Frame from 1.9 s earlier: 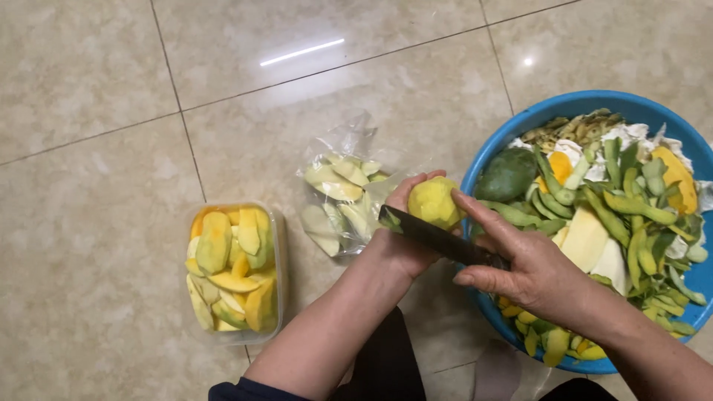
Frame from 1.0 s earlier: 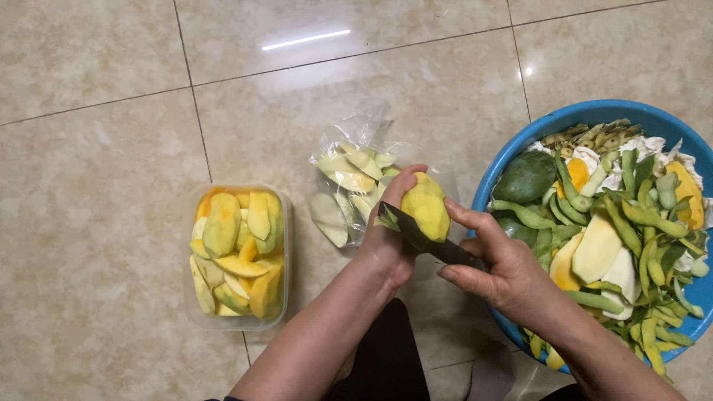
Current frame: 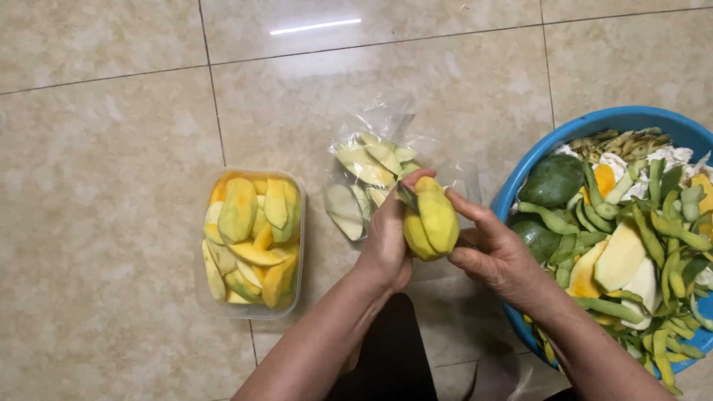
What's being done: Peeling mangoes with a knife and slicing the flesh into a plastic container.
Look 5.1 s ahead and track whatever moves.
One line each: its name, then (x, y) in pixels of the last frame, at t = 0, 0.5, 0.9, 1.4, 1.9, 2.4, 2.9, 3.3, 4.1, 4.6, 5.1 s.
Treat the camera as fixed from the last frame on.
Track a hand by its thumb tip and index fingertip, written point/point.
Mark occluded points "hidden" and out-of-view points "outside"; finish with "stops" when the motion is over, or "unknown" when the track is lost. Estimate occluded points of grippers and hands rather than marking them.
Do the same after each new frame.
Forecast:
dark-bladed knife: (410, 198) (411, 193) (412, 197) (400, 204) (401, 211) (401, 212) (405, 211) (432, 219) (447, 179) (460, 203) (470, 288)
peeled yellow mango: (430, 219) (427, 228) (424, 237) (405, 244) (409, 254) (405, 261) (387, 263) (395, 257) (374, 125) (314, 170) (288, 182)
clear plastic bag of mango slices: (377, 178) (377, 178) (377, 178) (377, 178) (377, 178) (377, 178) (377, 178) (377, 178) (377, 178) (377, 178) (401, 207)
oval mango slice: hidden hidden hidden hidden hidden (405, 248) (412, 247) (442, 234) (472, 133) (353, 173) (353, 173)
left hand: (403, 182)/(427, 170) (409, 191)/(437, 175) (413, 199)/(437, 199) (393, 199)/(416, 221) (394, 220)/(434, 207) (397, 221)/(428, 224) (389, 236)/(419, 220) (384, 243)/(422, 217) (372, 107)/(383, 82) (291, 162)/(320, 117) (267, 175)/(286, 130)
right hand: (451, 254)/(452, 189) (448, 252)/(447, 186) (449, 250)/(443, 193) (434, 259)/(431, 200) (437, 264)/(429, 219) (440, 266)/(439, 230) (440, 254)/(428, 206) (455, 246)/(435, 226) (476, 159)/(452, 211) (446, 223)/(462, 183) (451, 309)/(487, 263)

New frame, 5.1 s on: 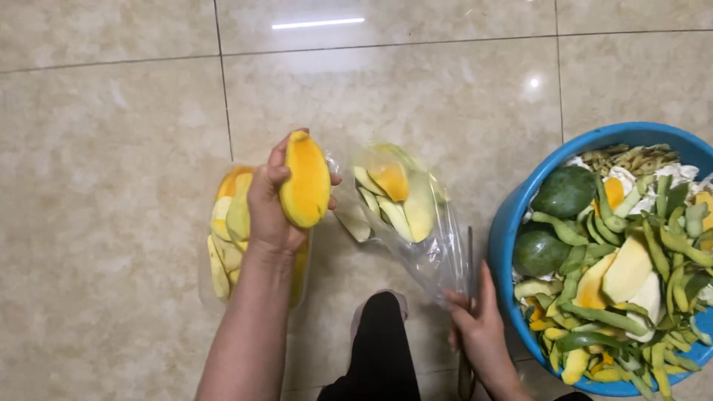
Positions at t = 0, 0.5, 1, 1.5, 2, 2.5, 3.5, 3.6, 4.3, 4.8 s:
dark-bladed knife: (469, 290) (493, 181) (520, 145) (510, 259) (433, 281) (434, 269) (445, 256) (447, 257) (426, 222) (427, 234)
peeled yellow mango: (304, 179) (408, 197) (354, 261) (300, 239) (398, 186) (404, 186) (402, 214) (404, 215) (400, 259) (420, 289)
clear plastic bag of mango slices: (405, 209) (431, 228) (408, 204) (404, 205) (392, 189) stops
thin mango slice: hidden hidden hidden hidden hidden hidden hidden hidden (422, 241) (423, 223)
left hand: (287, 171)/(302, 129) (407, 171)/(426, 153) (360, 243)/(356, 206) (285, 214)/(335, 172) (379, 160)/(402, 143) (383, 161)/(403, 135) (390, 182)/(417, 170) (391, 184)/(417, 171) (401, 216)/(421, 239) (419, 251)/(433, 275)
right hand: (452, 309)/(485, 266) (464, 208)/(494, 155) (491, 179)/(539, 119) (483, 266)/(523, 222) (435, 317)/(465, 240) (433, 300)/(453, 233) (437, 279)/(454, 214) (442, 280)/(456, 218) (424, 258)/(427, 198) (429, 251)/(422, 226)

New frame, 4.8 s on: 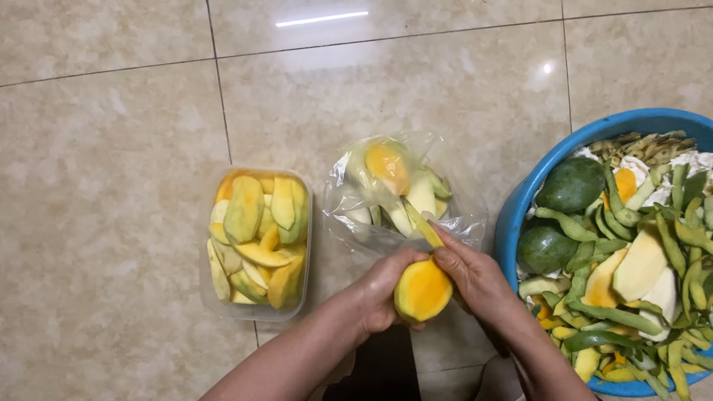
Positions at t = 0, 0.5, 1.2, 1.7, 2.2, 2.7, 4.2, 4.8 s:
dark-bladed knife: (429, 234) (445, 247) (434, 247) (460, 262) (405, 272) (406, 264) (387, 217) (444, 271)
peeled yellow mango: (423, 290) (399, 265) (375, 233) (382, 221) (387, 212) (397, 221) (403, 246) (414, 250)
thin mango slice: (423, 225) (433, 206) (410, 207) (417, 201) stops
left hand: (422, 250)/(437, 275) (390, 240)/(414, 216) (368, 202)/(374, 180) (370, 194)/(366, 167) (371, 170)/(392, 179) (385, 190)/(390, 193) (360, 180)/(395, 207) (427, 269)/(429, 237)
right hand: (432, 251)/(424, 225) (445, 225)/(435, 210) (433, 235)/(424, 203) (446, 226)/(449, 189) (408, 302)/(416, 236) (404, 285)/(413, 220) (419, 269)/(415, 213) (434, 293)/(432, 214)

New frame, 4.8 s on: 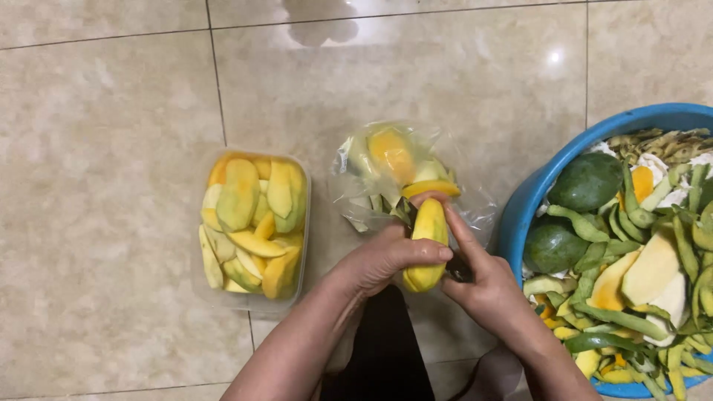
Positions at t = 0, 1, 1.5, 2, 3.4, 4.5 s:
dark-bladed knife: (455, 265) (411, 214) (451, 266) (504, 209) (408, 288) (409, 279)
peeled yellow mango: (427, 243) (403, 266) (396, 256) (376, 228) (392, 217) (388, 227)
broad mango slice: hidden (419, 261) (456, 265) (519, 227) hidden hidden
left hand: (441, 263)/(442, 230) (424, 255)/(433, 251) (403, 231)/(430, 200) (382, 206)/(387, 193) (395, 202)/(390, 169) (356, 185)/(388, 176)
right hand: (443, 287)/(445, 207) (434, 276)/(426, 221) (441, 283)/(440, 212) (482, 246)/(485, 221) (409, 318)/(420, 242) (399, 296)/(412, 225)

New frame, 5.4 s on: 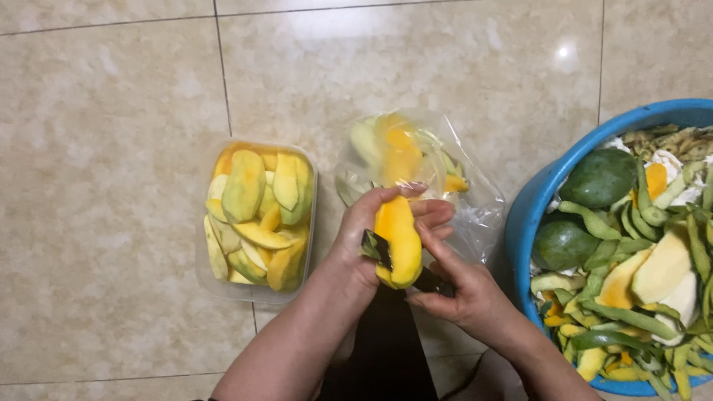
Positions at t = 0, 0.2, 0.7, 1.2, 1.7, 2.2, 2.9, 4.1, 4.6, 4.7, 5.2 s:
dark-bladed knife: (428, 281) (426, 274) (386, 252) (396, 227) (402, 232) (402, 225) (404, 223) (503, 192) outside outside outside
peeled yellow mango: (398, 242) (398, 245) (403, 254) (409, 251) (410, 258) (403, 270) (399, 267) (337, 198) (647, 266) (711, 262) outside
green unpeeled mango: (599, 178) (599, 178) (599, 178) (599, 178) (599, 178) (599, 178) (599, 178) (599, 178) (599, 178) (599, 178) (577, 165)
curved mango slice: hidden hidden hidden (424, 250) (427, 251) (424, 248) (423, 265) (405, 175) stops
left hand: (392, 194)/(417, 188) (392, 195)/(415, 191) (398, 208)/(418, 203) (386, 197)/(415, 185) (411, 265)/(429, 200) (417, 245)/(431, 263) (405, 259)/(425, 246) (319, 220)/(334, 159) (639, 289)/(672, 233) outside (572, 186)/(577, 146)
right hand: (417, 305)/(416, 229) (410, 295)/(409, 233) (433, 303)/(415, 226) (420, 281)/(429, 227) (426, 286)/(438, 216) (422, 263)/(436, 211) (427, 260)/(427, 224) (493, 242)/(514, 162) outside outside outside

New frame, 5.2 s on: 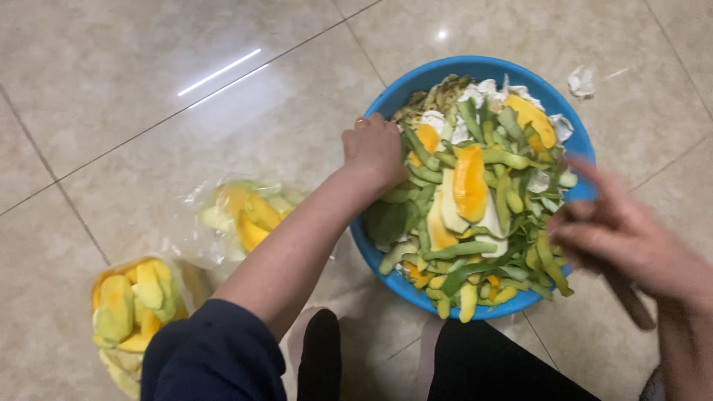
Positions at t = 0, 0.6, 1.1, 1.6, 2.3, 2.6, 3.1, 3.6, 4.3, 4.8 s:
dark-bladed knife: (602, 262) (500, 229) (548, 228) (492, 224) (472, 215) (473, 208) (507, 190) (477, 226) (479, 218) (479, 218)
green unpeeled mango: (392, 150) (373, 143) (430, 148) (454, 175) (430, 203) (450, 223) (475, 196) (443, 182) (449, 197) (446, 208)
left hand: (400, 168)/(386, 136) (391, 140)/(384, 106) (430, 138)/(426, 105) (449, 213)/(459, 147) (430, 238)/(427, 183) (439, 259)/(465, 195) (467, 163)/(430, 139) (434, 146)/(437, 163) (437, 161)/(439, 173) (445, 161)/(439, 168)
right hand: (569, 233)/(557, 158) (509, 245)/(489, 218) (547, 249)/(541, 195) (494, 247)/(499, 193) (454, 225)/(458, 175) (489, 200)/(465, 205) (515, 191)/(483, 207) (467, 259)/(481, 190) (474, 243)/(480, 201) (470, 244)/(475, 201)

